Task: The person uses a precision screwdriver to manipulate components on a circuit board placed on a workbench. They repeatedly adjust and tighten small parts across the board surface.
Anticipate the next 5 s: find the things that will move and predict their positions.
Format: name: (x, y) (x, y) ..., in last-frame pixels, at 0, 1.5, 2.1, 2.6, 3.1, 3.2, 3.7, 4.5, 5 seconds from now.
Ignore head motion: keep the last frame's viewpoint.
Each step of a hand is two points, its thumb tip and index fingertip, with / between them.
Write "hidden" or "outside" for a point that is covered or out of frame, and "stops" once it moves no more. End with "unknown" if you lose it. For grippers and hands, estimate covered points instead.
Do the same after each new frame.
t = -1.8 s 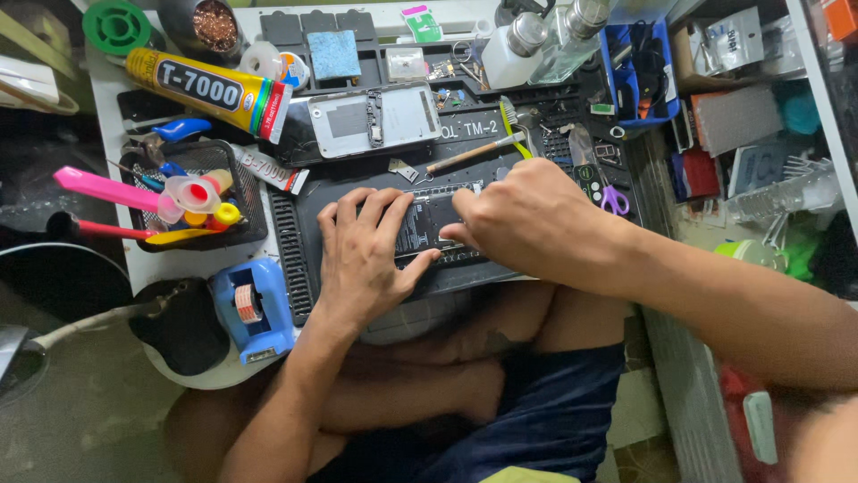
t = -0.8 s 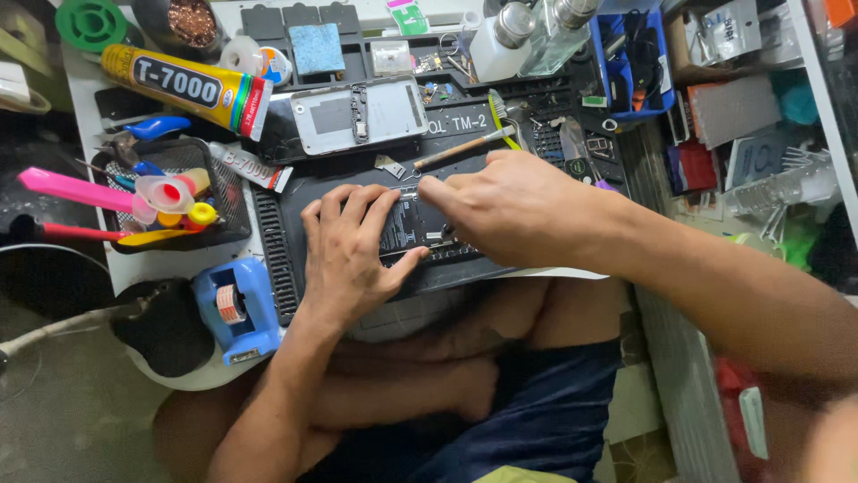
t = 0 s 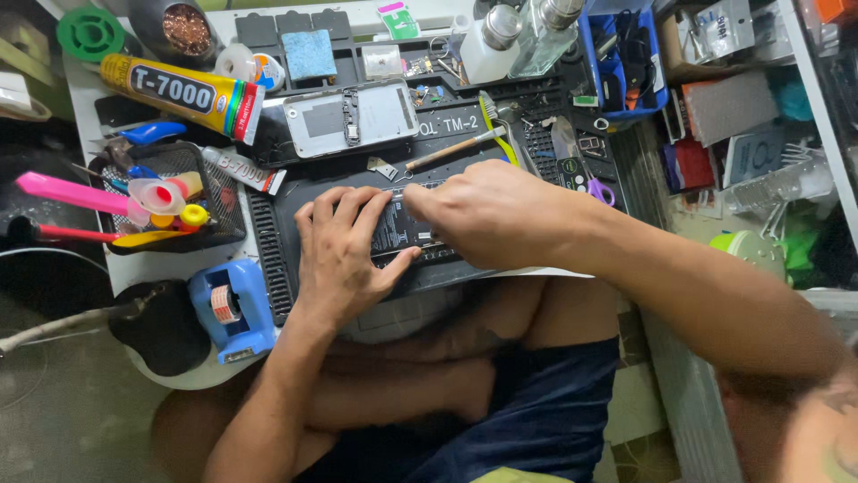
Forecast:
silver and black precision screwdriver: hidden (537, 171) (531, 170) (531, 168) (530, 169) (528, 169) (522, 170) (502, 170) (501, 170)
left hand: (415, 251)/(390, 196) (413, 252)/(395, 195) (414, 253)/(389, 196) (412, 253)/(398, 199) (409, 251)/(397, 199) (409, 252)/(397, 200) (406, 253)/(422, 212) stops
right hand: (445, 236)/(433, 216) (509, 174)/(576, 133) (502, 176)/(571, 131) (507, 172)/(578, 131) (510, 172)/(572, 132) (510, 172)/(566, 132) (504, 171)/(549, 141) (471, 171)/(514, 160) (471, 169)/(515, 160)

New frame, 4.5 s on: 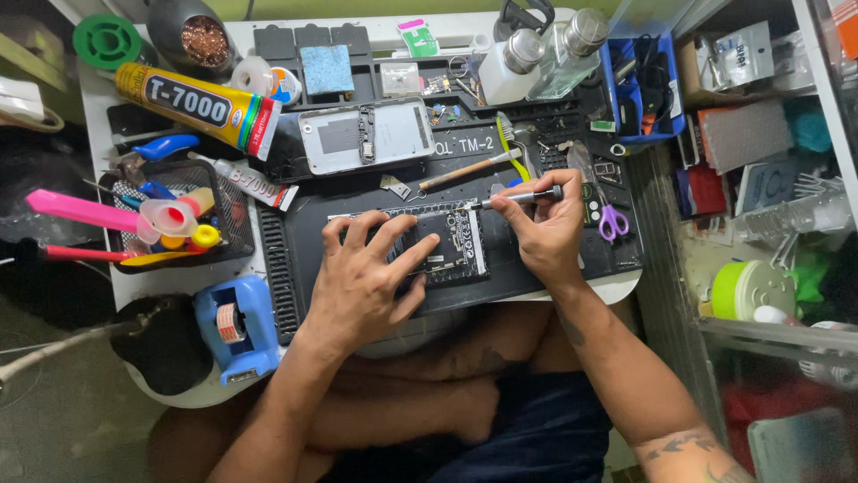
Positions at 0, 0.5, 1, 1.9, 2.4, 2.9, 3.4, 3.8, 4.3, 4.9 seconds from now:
silver and black precision screwdriver: (523, 197) (521, 197) (520, 201) (524, 205) (519, 209) (514, 172) (512, 177) stops
left hand: (418, 278)/(435, 239) (418, 278)/(435, 239) (417, 278)/(435, 238) (423, 256)/(424, 230) (451, 217)/(458, 220) (418, 187)/(430, 178) (431, 207)/(432, 193) (436, 206)/(422, 163) (439, 205)/(424, 170) (439, 205)/(424, 172)
right hand: (491, 196)/(536, 188) (491, 195)/(537, 188) (489, 199)/(535, 192) (503, 209)/(547, 199) (500, 210)/(539, 202) (498, 173)/(545, 149) (501, 183)/(539, 156) stops

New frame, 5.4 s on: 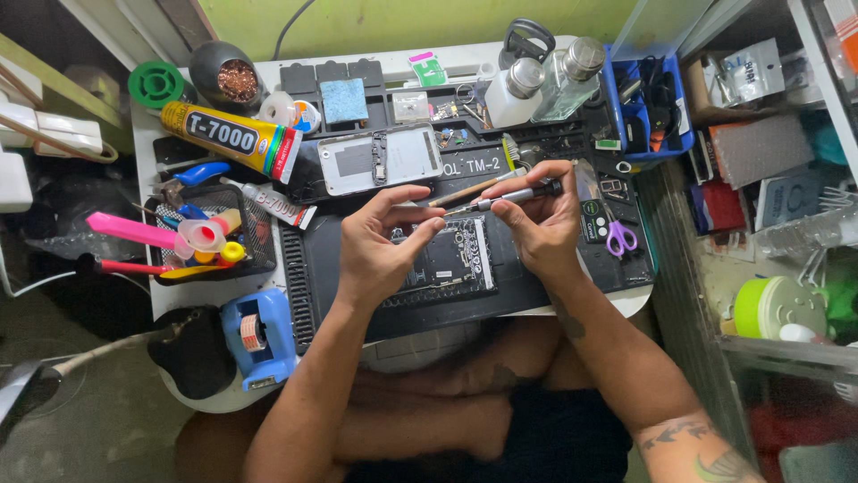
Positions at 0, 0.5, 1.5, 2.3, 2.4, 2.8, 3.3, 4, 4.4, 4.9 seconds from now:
silver and black precision screwdriver: (512, 197) (536, 192) (495, 213) (488, 213) (485, 210) (474, 207) hidden hidden (464, 208) (464, 205)
left hand: (443, 223)/(430, 188) (445, 248)/(439, 226) (430, 287)/(429, 254) stops
right hand: (497, 202)/(536, 179) (519, 194)/(574, 165) (485, 219)/(523, 173) (473, 224)/(499, 182) (482, 217)/(490, 181) (458, 218)/(468, 201) (446, 207)/(477, 202) (449, 208)/(476, 194) (466, 218)/(471, 202) (462, 216)/(468, 201)

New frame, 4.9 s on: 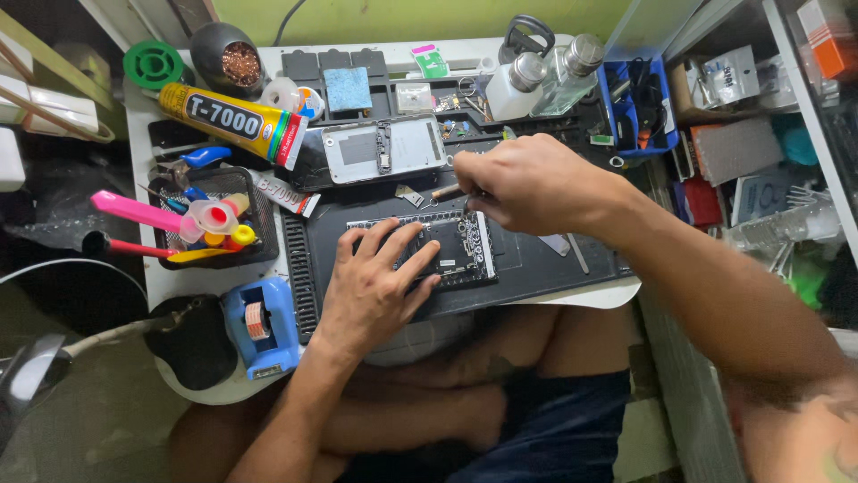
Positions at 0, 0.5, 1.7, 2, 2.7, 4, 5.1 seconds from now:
silver and black precision screwdriver: (475, 193) (480, 188) (488, 192) (486, 193) (556, 151) (544, 188) (491, 206)
right hand: (473, 203)/(479, 190) (473, 204)/(491, 188) (485, 205)/(497, 191) (483, 204)/(491, 189) (537, 160)/(583, 112) (527, 189)/(573, 157) (481, 217)/(509, 171)

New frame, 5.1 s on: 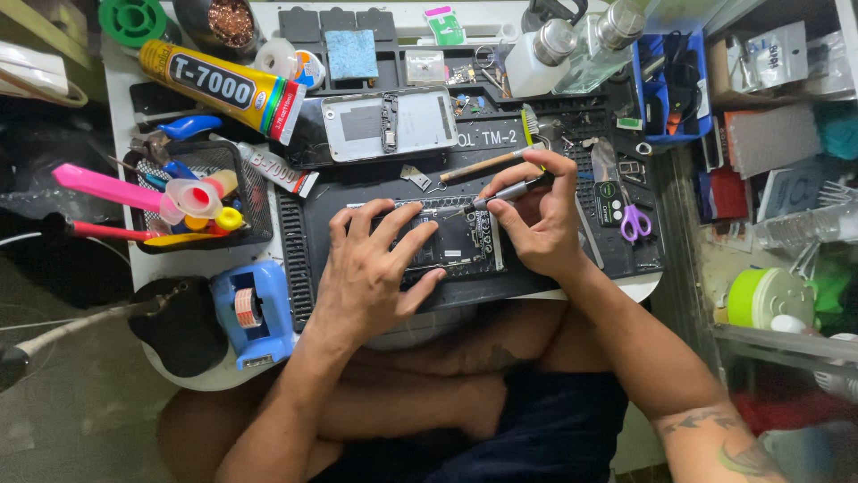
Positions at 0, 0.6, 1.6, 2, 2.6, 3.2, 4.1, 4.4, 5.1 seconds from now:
silver and black precision screwdriver: (507, 193) (504, 193) (533, 180) (542, 177) (552, 175) (531, 188) (506, 189) stops
left hand: (436, 270)/(435, 226) (437, 272)/(436, 226) (435, 275)/(423, 214) (436, 277)/(417, 209) (439, 273)/(423, 216) (438, 272)/(419, 227) (437, 271)/(432, 221) (436, 272)/(433, 221) (438, 273)/(445, 228)
right hand: (495, 205)/(530, 155) (493, 202)/(526, 154) (521, 184)/(559, 143) (527, 180)/(567, 140) (539, 176)/(582, 139) (514, 202)/(557, 154) (496, 200)/(525, 155) (496, 198)/(525, 153) (495, 202)/(522, 174)

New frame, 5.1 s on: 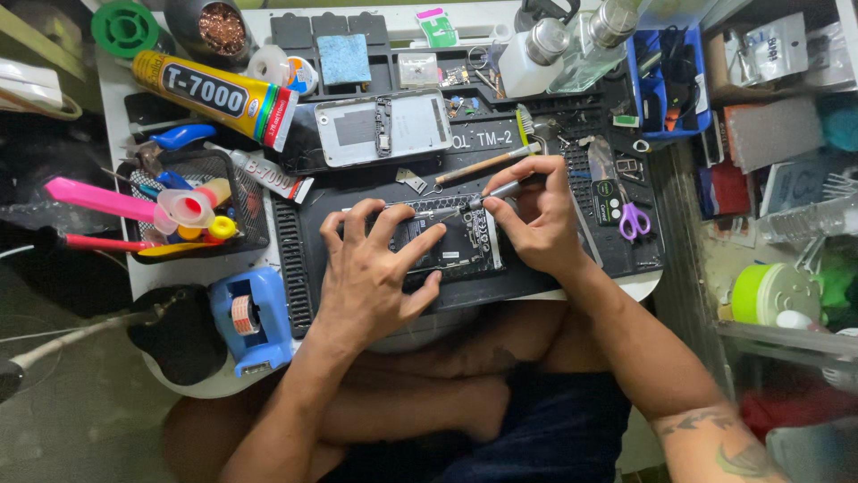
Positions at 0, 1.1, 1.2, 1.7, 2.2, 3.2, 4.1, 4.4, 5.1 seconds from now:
silver and black precision screwdriver: (499, 192) hidden hidden hidden (445, 192) hidden (462, 182) (543, 159) (564, 169)
left hand: (433, 276)/(439, 231) (433, 273)/(422, 228) (433, 273)/(423, 227) (431, 277)/(413, 222) (432, 278)/(411, 227) (432, 278)/(410, 232) (433, 276)/(416, 217) (433, 279)/(412, 212) (432, 277)/(418, 216)
right hand: (489, 203)/(515, 175) (454, 208)/(469, 187) (453, 219)/(449, 189) (441, 205)/(455, 179) (449, 211)/(452, 180) (456, 212)/(459, 192) (445, 203)/(457, 185) (537, 167)/(553, 151) (567, 173)/(575, 162)

